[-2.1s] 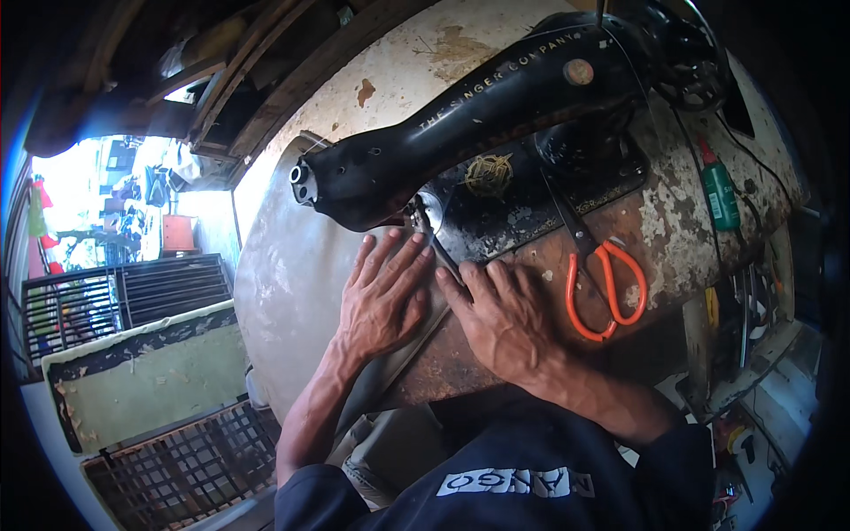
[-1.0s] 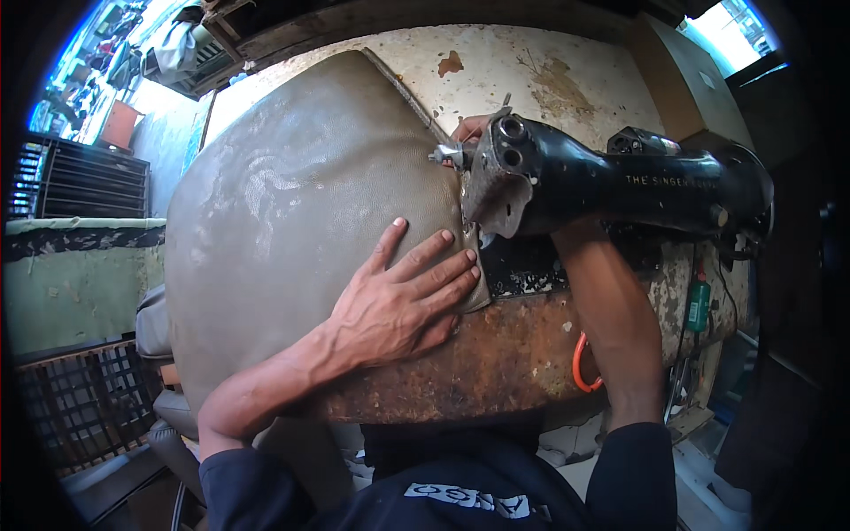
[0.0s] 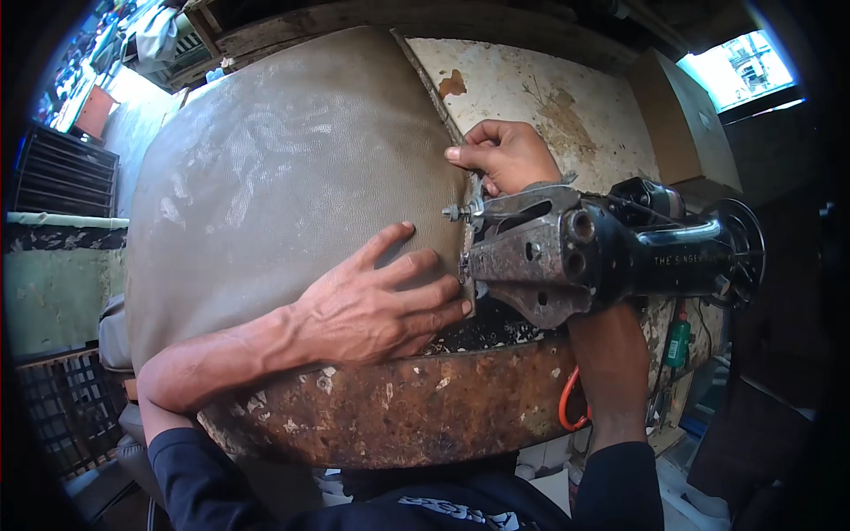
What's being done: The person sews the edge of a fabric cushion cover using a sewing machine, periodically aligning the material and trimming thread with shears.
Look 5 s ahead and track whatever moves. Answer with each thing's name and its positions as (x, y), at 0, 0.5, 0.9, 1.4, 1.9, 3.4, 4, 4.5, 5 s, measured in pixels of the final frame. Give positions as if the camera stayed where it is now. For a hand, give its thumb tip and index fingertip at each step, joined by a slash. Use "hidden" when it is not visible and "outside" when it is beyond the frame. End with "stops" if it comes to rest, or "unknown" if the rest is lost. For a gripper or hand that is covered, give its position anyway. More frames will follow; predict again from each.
gray-brown leather cushion cover: (292, 199) (294, 180) (289, 184) (280, 184) (283, 185) (208, 149) (201, 169) (181, 151) (50, 199)
orange-handled shears: (570, 396) (570, 396) (570, 396) (570, 396) (570, 396) (567, 393) (418, 376) (346, 344) (487, 382)
left hand: (425, 333)/(469, 305) (422, 322)/(465, 294) (426, 312)/(457, 282) (429, 284)/(454, 260) (424, 306)/(451, 279) (307, 189)/(331, 166) (334, 202)/(358, 168) (316, 179)/(324, 161) (30, 213)/(35, 202)
right hand: (450, 154)/(463, 155) (459, 141)/(473, 144) (548, 232)/(533, 207) (528, 175)/(502, 177) (537, 173)/(510, 177) (557, 437)/(585, 371) (440, 358)/(408, 343) (363, 312)/(327, 317) (487, 366)/(505, 329)

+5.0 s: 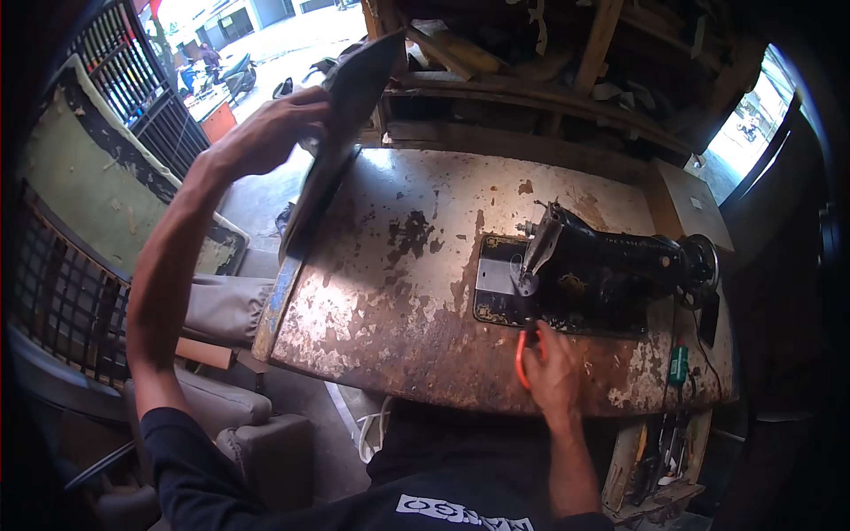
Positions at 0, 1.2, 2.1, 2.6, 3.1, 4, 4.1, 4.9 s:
gray-brown leather cushion cover: (335, 139) (315, 405) (330, 389) (341, 363) (352, 357) (358, 361) (359, 360) (98, 300)
orange-handled shears: (526, 348) (606, 342) stops
left hand: (314, 133)/(322, 132) (100, 203)/(112, 205) (278, 368)/(291, 364) (302, 378)/(309, 377) (314, 379)/(318, 378) (330, 383)/(334, 364) (330, 382)/(334, 364) unknown
right hand: (527, 348)/(541, 323) (456, 328)/(461, 311) (471, 343)/(501, 319) (499, 317)/(509, 312) (505, 301)/(518, 298) (487, 312)/(516, 280) (485, 311)/(516, 277) (272, 328)/(276, 288)

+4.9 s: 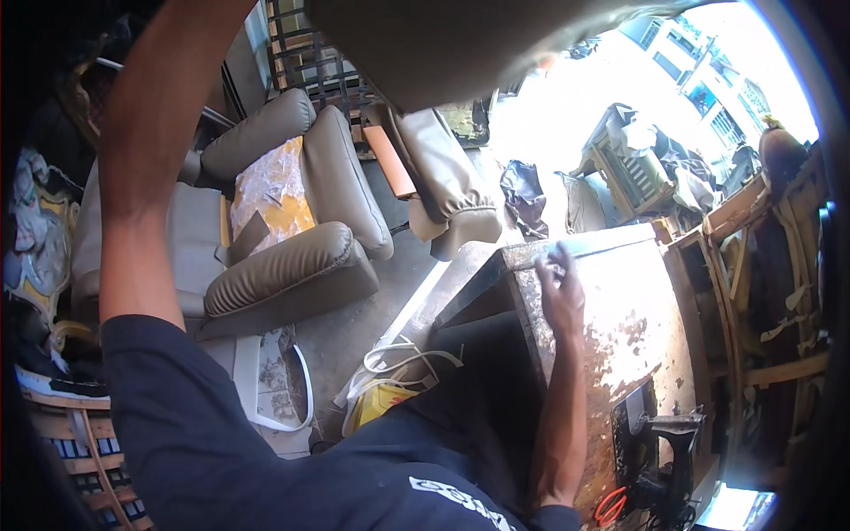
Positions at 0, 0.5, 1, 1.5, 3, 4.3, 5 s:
gray-brown leather cushion cover: (445, 40) (346, 171) (367, 173) (352, 168) (389, 178) stops
left hand: outside (317, 200)/(310, 190) (388, 226)/(380, 238) (372, 221)/(375, 221) (388, 352)/(387, 353) (406, 381)/(403, 375) (467, 395)/(473, 352)
right hand: (542, 262)/(564, 244) (553, 311)/(552, 303) (553, 316)/(553, 309) (549, 316)/(548, 310) (551, 302)/(547, 294) (557, 304)/(552, 295) (554, 324)/(550, 315)

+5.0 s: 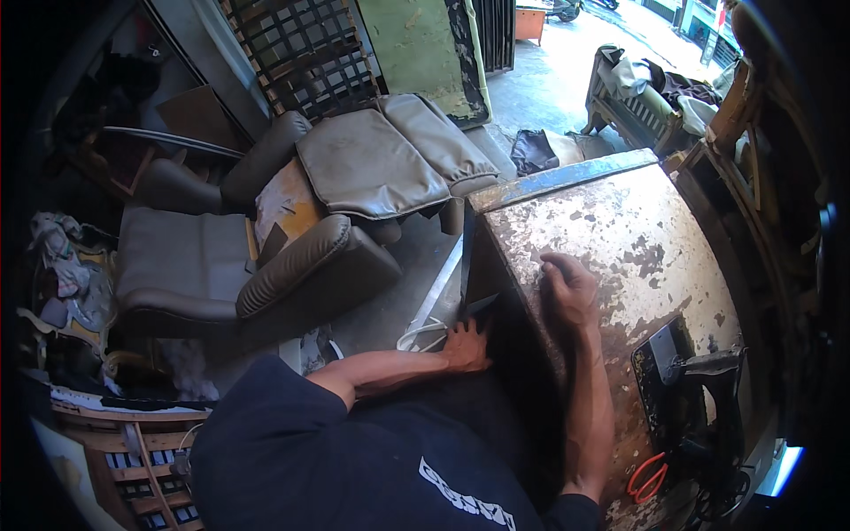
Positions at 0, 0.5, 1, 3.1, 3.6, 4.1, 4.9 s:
left hand: (489, 365)/(490, 319) (485, 360)/(489, 315) (484, 357)/(483, 326) (487, 354)/(488, 316) (486, 357)/(488, 315) (485, 352)/(484, 314) (479, 352)/(472, 321)

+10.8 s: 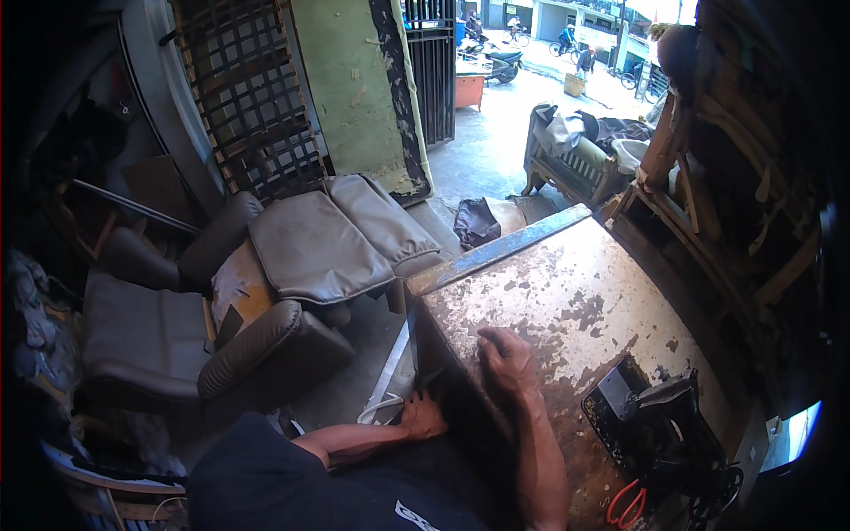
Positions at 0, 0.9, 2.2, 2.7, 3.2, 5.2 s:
gray-brown leather cushion cover: (315, 248) (315, 248) (315, 248) (315, 248) (317, 243) (649, 356)
left hand: (445, 419)/(436, 384) (446, 421)/(436, 387) (449, 421)/(442, 385) (444, 422)/(438, 386) (336, 297)/(338, 308) (614, 343)/(624, 340)

